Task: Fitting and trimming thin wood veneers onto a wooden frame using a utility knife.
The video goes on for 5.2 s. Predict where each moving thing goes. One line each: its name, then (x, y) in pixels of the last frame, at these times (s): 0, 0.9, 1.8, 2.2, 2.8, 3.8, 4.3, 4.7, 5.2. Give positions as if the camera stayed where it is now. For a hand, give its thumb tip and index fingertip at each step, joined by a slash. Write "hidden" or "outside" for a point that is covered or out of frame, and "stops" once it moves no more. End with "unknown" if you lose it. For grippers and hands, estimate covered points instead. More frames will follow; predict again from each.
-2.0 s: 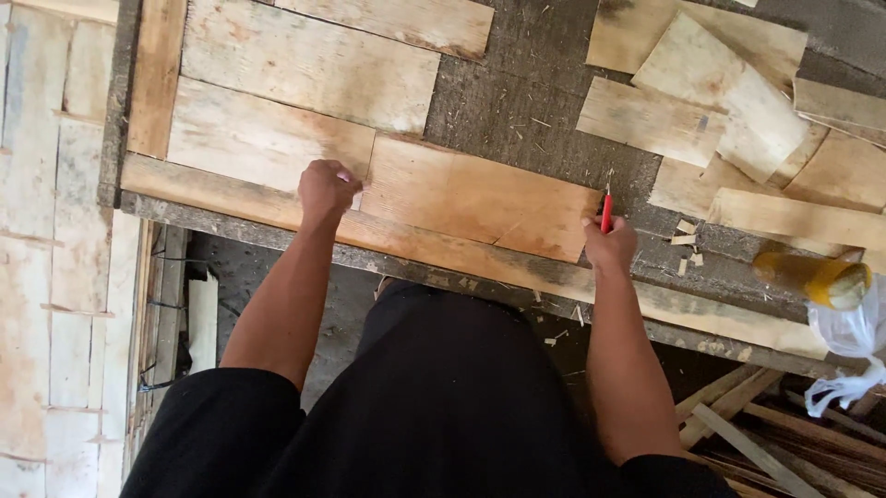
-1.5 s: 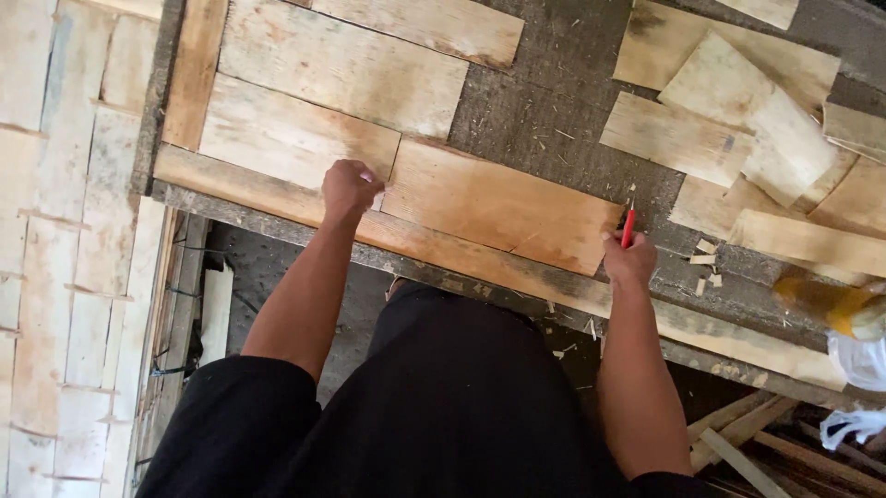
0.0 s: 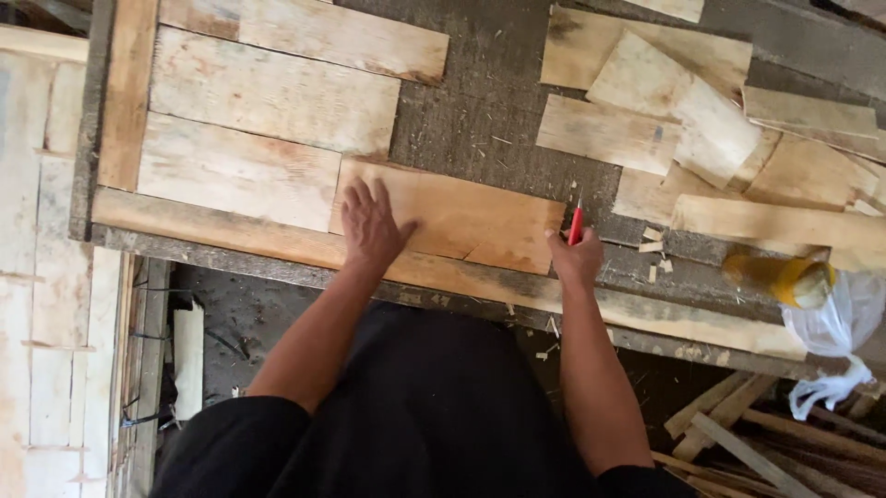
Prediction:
red utility knife: (576, 225) (517, 156) (523, 153) (523, 153) (523, 153) (534, 135) (642, 220) (635, 254) (635, 254)
left hand: (419, 222)/(374, 179) (424, 233)/(372, 169) (421, 235)/(362, 164) (419, 234)/(359, 162) (422, 232)/(361, 161) (417, 226)/(372, 172) (414, 223)/(371, 178) stops
right hand: (548, 233)/(569, 237) (513, 166)/(528, 146) (390, 144)/(397, 150) (390, 143)/(395, 147) (429, 127)/(438, 103) (526, 145)/(540, 128) (631, 230)/(646, 213) (673, 179)/(693, 171) (641, 136)/(700, 116)

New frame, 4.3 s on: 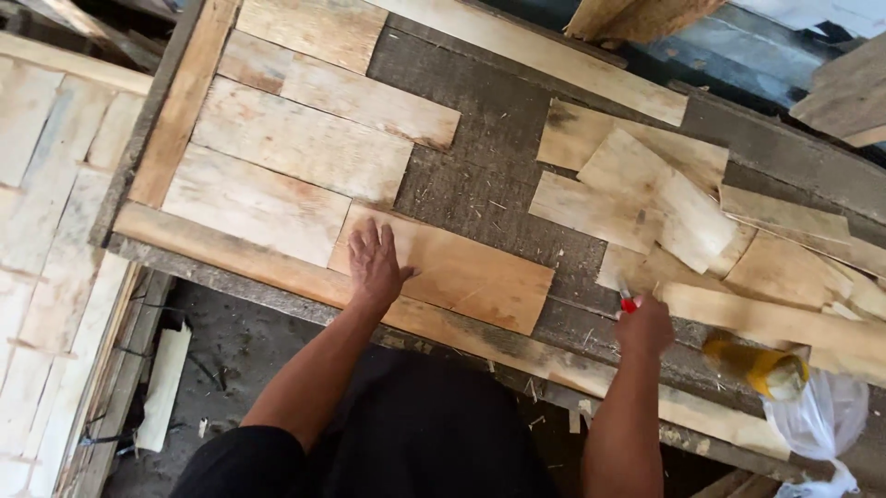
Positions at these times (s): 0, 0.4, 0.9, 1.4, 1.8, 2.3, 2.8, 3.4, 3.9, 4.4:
red utility knife: (629, 304) (614, 336) stops
wide pale veneer sheet: (659, 199) (659, 199) (659, 199) (659, 199) (659, 199) (659, 208) (709, 230) (571, 191) (439, 150) (422, 82)
left hand: (416, 272)/(384, 225) (416, 275)/(383, 228) (417, 278)/(384, 230) (417, 283)/(380, 234) (412, 283)/(379, 239) (413, 283)/(379, 237) (410, 276)/(376, 237) (407, 213)/(405, 206) (356, 153)/(360, 143) (327, 90)/(338, 75)
right hand: (619, 313)/(634, 299) (661, 271)/(680, 267) (634, 228)/(688, 219) (634, 236)/(701, 229) (634, 237)/(726, 232) (679, 243)/(762, 254) (769, 279)/(771, 280) (669, 238)/(686, 233) (519, 195)/(545, 169) (504, 136)/(524, 118)

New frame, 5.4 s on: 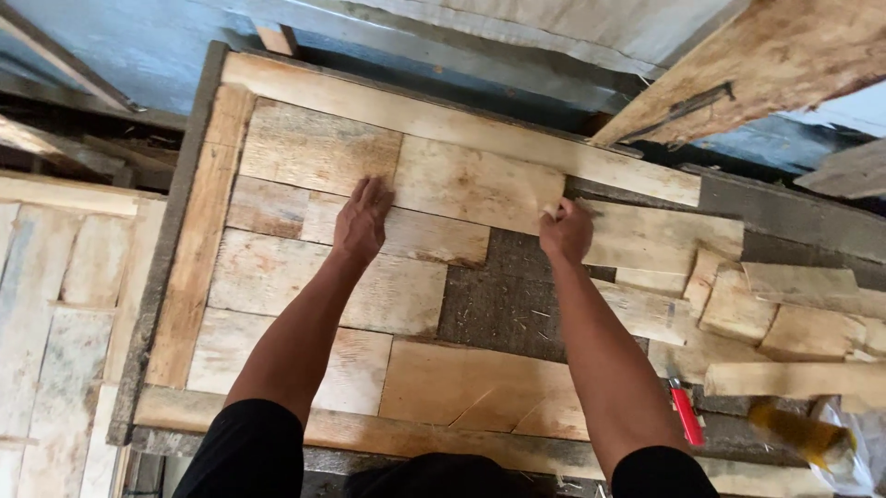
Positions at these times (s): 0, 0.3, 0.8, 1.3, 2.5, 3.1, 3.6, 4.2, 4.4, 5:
left hand: (378, 211)/(393, 193) (378, 211)/(392, 194) (380, 208)/(392, 192) (382, 207)/(393, 191) (382, 208)/(390, 191) (385, 206)/(391, 189) (382, 209)/(391, 189) (385, 206)/(378, 175) (404, 240)/(394, 210) (451, 448)/(446, 425)
right hand: (542, 214)/(557, 204) (539, 214)/(562, 195) (546, 218)/(555, 210) (549, 216)/(557, 210) (546, 217)/(558, 207) (523, 200)/(549, 166) (506, 201)/(528, 165) (562, 328)/(587, 304) (604, 379)/(639, 361) (637, 340)/(650, 294)

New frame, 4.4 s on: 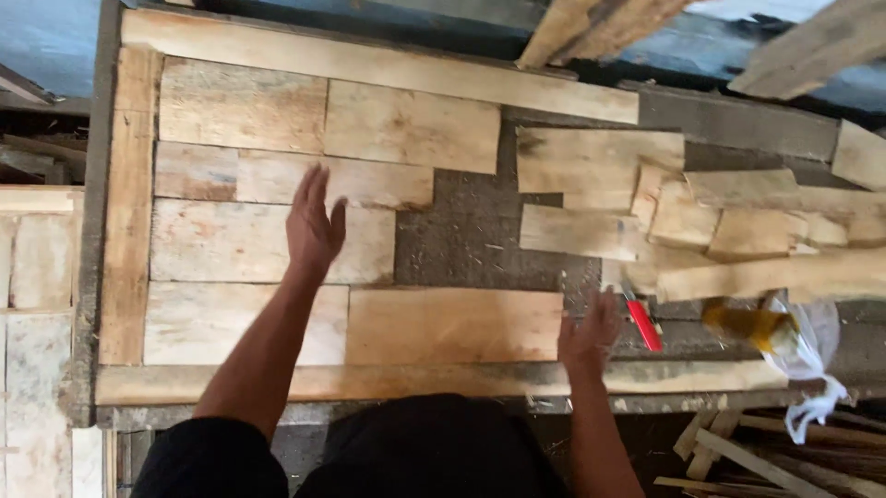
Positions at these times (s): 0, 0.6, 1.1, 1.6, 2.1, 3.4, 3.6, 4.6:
small pale veneer strip: (580, 232) (575, 243) (609, 228) (705, 235) (737, 234) stops
long veneer with dark-stained end: (599, 162) (599, 162) (599, 162) (599, 162) (599, 162) (599, 184) (595, 207) (625, 186)
left hand: (342, 200)/(325, 170) (419, 398)/(411, 377) (441, 419)/(431, 397) (455, 420)/(446, 395) (478, 407)/(473, 383) (480, 412)/(469, 391) (481, 410)/(472, 386) (411, 354)/(391, 335)
right hand: (564, 313)/(594, 290) (595, 273)/(602, 226) (624, 262)/(635, 226) (740, 253)/(748, 218) (649, 246)/(629, 233) (589, 232)/(568, 160) (593, 258)/(570, 200) (639, 241)/(649, 210)

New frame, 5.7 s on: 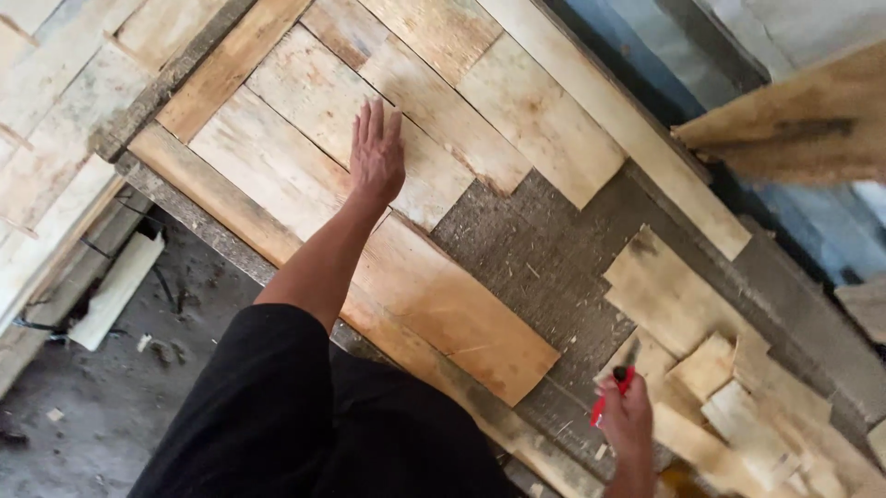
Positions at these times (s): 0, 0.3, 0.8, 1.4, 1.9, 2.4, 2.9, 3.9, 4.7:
red utility knife: (613, 389) (530, 257) (443, 146) (442, 146) (445, 148) (450, 154) (456, 161) (468, 168) (478, 169)
left hand: (397, 142)/(395, 111) (402, 129)/(399, 89) (408, 128)/(405, 95) (423, 122)/(411, 94) stops
right hand: (610, 380)/(614, 372) (531, 271)/(533, 248) (463, 166)/(452, 140) (463, 171)/(450, 145) (468, 176)/(451, 144) (474, 186)/(459, 155) (482, 191)/(464, 160) (492, 196)/(475, 169) (511, 189)/(485, 168)

